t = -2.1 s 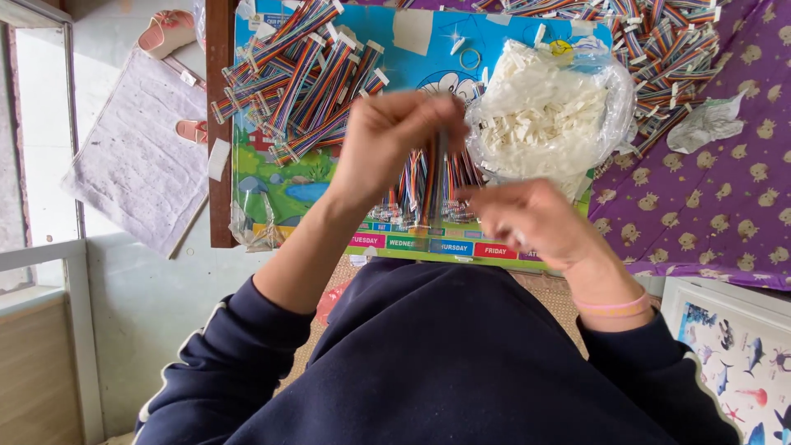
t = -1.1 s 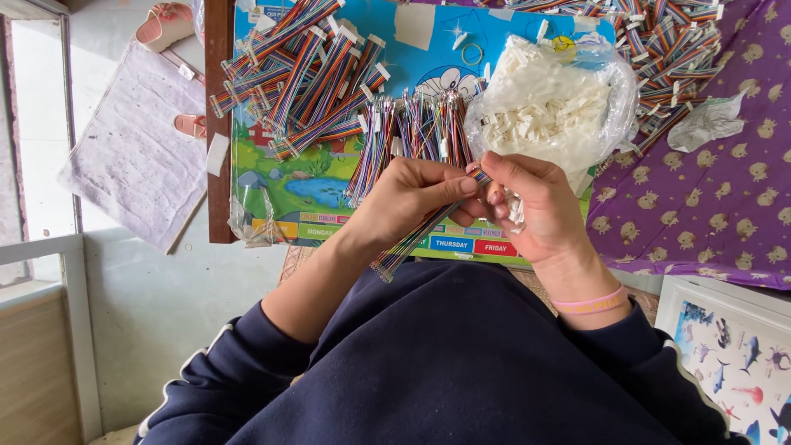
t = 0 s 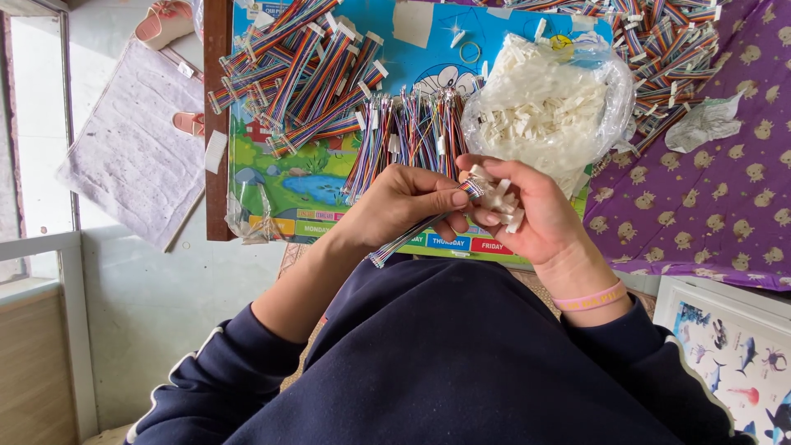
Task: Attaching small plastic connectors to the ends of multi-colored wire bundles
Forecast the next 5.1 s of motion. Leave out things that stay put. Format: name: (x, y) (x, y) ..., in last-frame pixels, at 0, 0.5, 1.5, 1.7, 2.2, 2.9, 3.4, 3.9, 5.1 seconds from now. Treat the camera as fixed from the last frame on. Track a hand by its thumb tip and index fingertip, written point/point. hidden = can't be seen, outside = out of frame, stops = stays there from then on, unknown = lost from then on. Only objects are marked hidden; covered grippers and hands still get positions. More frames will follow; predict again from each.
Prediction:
rainbow ribbon wire bundle: (423, 224) (415, 221) (395, 217) (395, 215) (393, 211) (393, 210) (397, 215) (398, 208) (317, 113)
handful of white plastic connectors: (499, 200) (496, 220) (514, 222) (516, 223) (517, 224) (519, 227) (508, 232) (506, 219) (532, 210)
left hand: (470, 203)/(472, 211) (464, 200)/(465, 210) (452, 216)/(452, 221) (454, 213)/(451, 220) (447, 212)/(447, 221) (450, 208)/(447, 215) (450, 218)/(446, 226) (445, 206)/(448, 223) (364, 147)/(358, 149)
right hand: (489, 169)/(460, 165) (474, 179)/(457, 177) (482, 200)/(468, 188) (483, 204)/(470, 190) (482, 204)/(468, 189) (477, 206)/(465, 192) (463, 209)/(459, 200) (461, 203)/(463, 192) (509, 164)/(497, 167)

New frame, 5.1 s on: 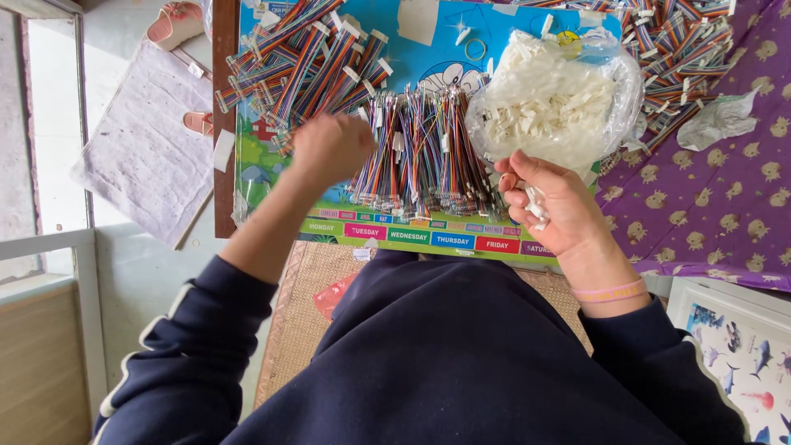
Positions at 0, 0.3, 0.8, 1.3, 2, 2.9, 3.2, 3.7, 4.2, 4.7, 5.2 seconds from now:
rainbow ribbon wire bundle: hidden hidden (440, 130) (446, 116) (450, 193) (445, 208) (437, 199) (427, 211) (432, 219) (423, 223) (424, 225)
handful of white plastic connectors: (535, 206) (507, 214) (503, 222) (518, 215) (544, 204) (524, 202) (520, 212) (516, 204) (512, 219) (527, 230) (535, 238)
left hand: (367, 143)/(362, 145) (376, 177)/(366, 191) (456, 208)/(451, 182) (474, 162)/(479, 185) (487, 139)/(486, 156) (485, 180)/(482, 191) (477, 169)/(478, 178) (466, 185)/(468, 189) (475, 203)/(477, 209) (471, 217)/(476, 218) (470, 215)/(475, 216)
right hand: (513, 159)/(500, 163) (474, 176)/(463, 179) (475, 187)/(464, 195) (458, 201)/(465, 207) (509, 156)/(497, 159) (492, 147)/(487, 158) (495, 151)/(488, 175) (504, 173)/(485, 159) (482, 180)/(476, 179) (495, 204)/(482, 194) (499, 203)/(490, 195)

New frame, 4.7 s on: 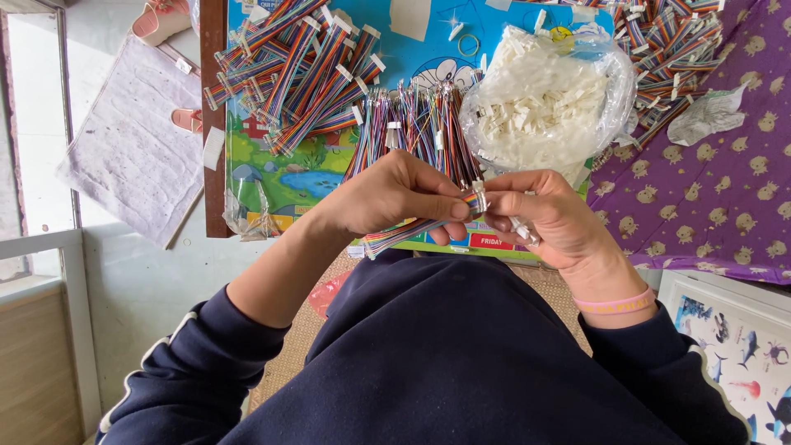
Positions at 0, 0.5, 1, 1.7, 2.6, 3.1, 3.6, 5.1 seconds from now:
handful of white plastic connectors: (522, 229) (529, 237) (517, 246) (521, 247) (535, 249) stops
left hand: (466, 217)/(470, 218) (465, 215)/(470, 216) (470, 216)/(474, 219) (466, 220)/(470, 221) (462, 239)/(467, 237) stops
right hand: (489, 203)/(476, 193) (494, 202)/(484, 194) (486, 207)/(479, 203) (484, 214)/(480, 205) (494, 223)/(485, 203) (492, 222)/(485, 205) (495, 223)/(486, 203) (493, 215)/(481, 199)

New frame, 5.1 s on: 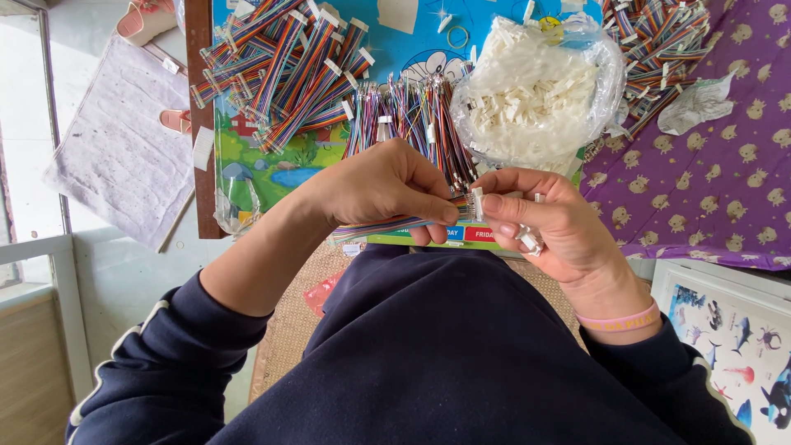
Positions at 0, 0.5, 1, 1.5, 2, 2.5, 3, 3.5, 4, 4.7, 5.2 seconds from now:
rainbow ribbon wire bundle: (400, 222) (395, 218) (397, 218) (399, 223) (392, 210) (396, 193) (303, 90) stops
rainbow ribbon wire bundle: hidden hidden hidden hidden hidden hidden hidden (352, 138) (431, 131) (448, 96) (424, 180)
handful of white plastic connectors: (528, 237) (523, 238) (526, 239) (513, 235) (515, 207) (509, 223) (523, 192) (498, 199) (485, 219) (503, 237) (525, 221)
left hand: (456, 226)/(456, 224) (453, 215)/(456, 215) (457, 215)/(454, 220) (454, 210)/(447, 222) (441, 216)/(441, 232) (449, 189)/(444, 207) (379, 177)/(360, 182) (346, 172)/(339, 174) (415, 153)/(432, 159) (470, 166)/(475, 184) (462, 126)/(466, 139)
right hand: (487, 205)/(475, 189) (483, 207)/(472, 195) (477, 207)/(470, 198) (474, 198)/(471, 192) (457, 203)/(459, 197) (471, 188)/(469, 180) (503, 140)/(487, 146) (472, 157)/(456, 165) (450, 178)/(435, 187) (462, 200)/(464, 205) (482, 172)/(476, 186)

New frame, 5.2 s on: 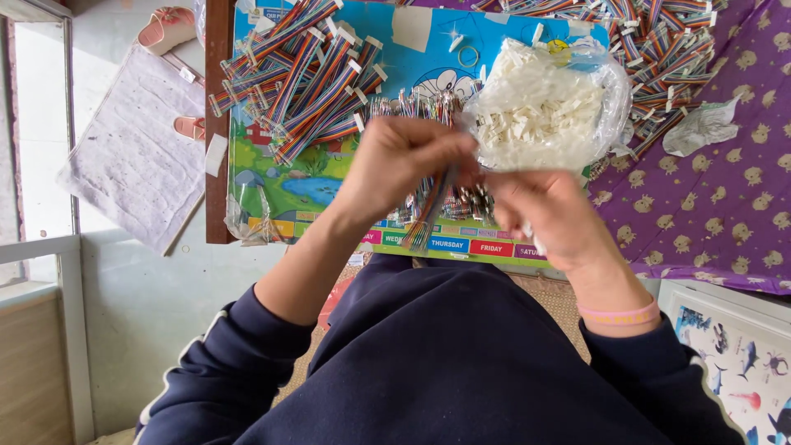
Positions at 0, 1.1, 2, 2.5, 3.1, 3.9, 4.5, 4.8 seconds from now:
rainbow ribbon wire bundle: (435, 192) (440, 233) (428, 230) (433, 219) (432, 191) (424, 193) (423, 199) (416, 189)
handful of white plastic connectors: (533, 235) (527, 236) (515, 239) (511, 229) (514, 216) (509, 184) (502, 206) (510, 215)
left hand: (475, 141)/(477, 154) (489, 207)/(486, 218) (482, 197)/(478, 207) (484, 183)/(485, 198) (481, 156)/(482, 175) (468, 173)/(468, 188) (471, 187)/(472, 200) (466, 178)/(466, 189)
right hand: (491, 186)/(484, 199) (486, 163)/(495, 197) (492, 165)/(487, 200) (490, 146)/(486, 186) (499, 134)/(501, 185) (508, 158)/(485, 142) (483, 153)/(480, 155) (476, 184)/(467, 175)

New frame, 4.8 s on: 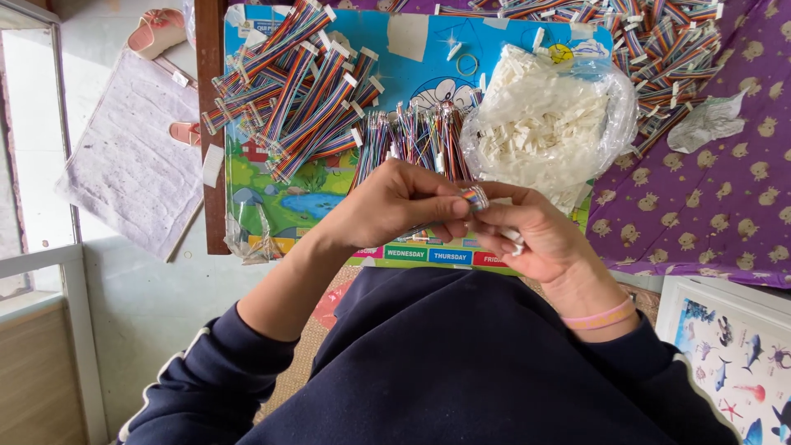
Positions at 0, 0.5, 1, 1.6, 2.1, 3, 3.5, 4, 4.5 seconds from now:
rainbow ribbon wire bundle: (417, 224) (402, 229) (399, 231) (398, 229) (395, 233) (396, 233) (395, 214) (394, 206) (392, 203)
handful of white plastic connectors: (513, 240) (528, 239) (526, 240) (523, 241) (516, 236) (502, 229) (500, 212) stops
left hand: (468, 212)/(468, 222) (460, 230)/(457, 234) (457, 229)/(457, 236) (454, 224)/(452, 231) (450, 231)/(448, 237) (450, 238)/(450, 250) (450, 214)/(448, 236) (440, 191)/(439, 205) (447, 194)/(448, 212)
right hand: (478, 208)/(468, 198) (490, 217)/(474, 199) (487, 217)/(471, 200) (486, 214)/(469, 199) (474, 222)/(466, 206) (461, 231)/(460, 222) (460, 209)/(458, 201) (465, 209)/(461, 201) (469, 203)/(465, 195)

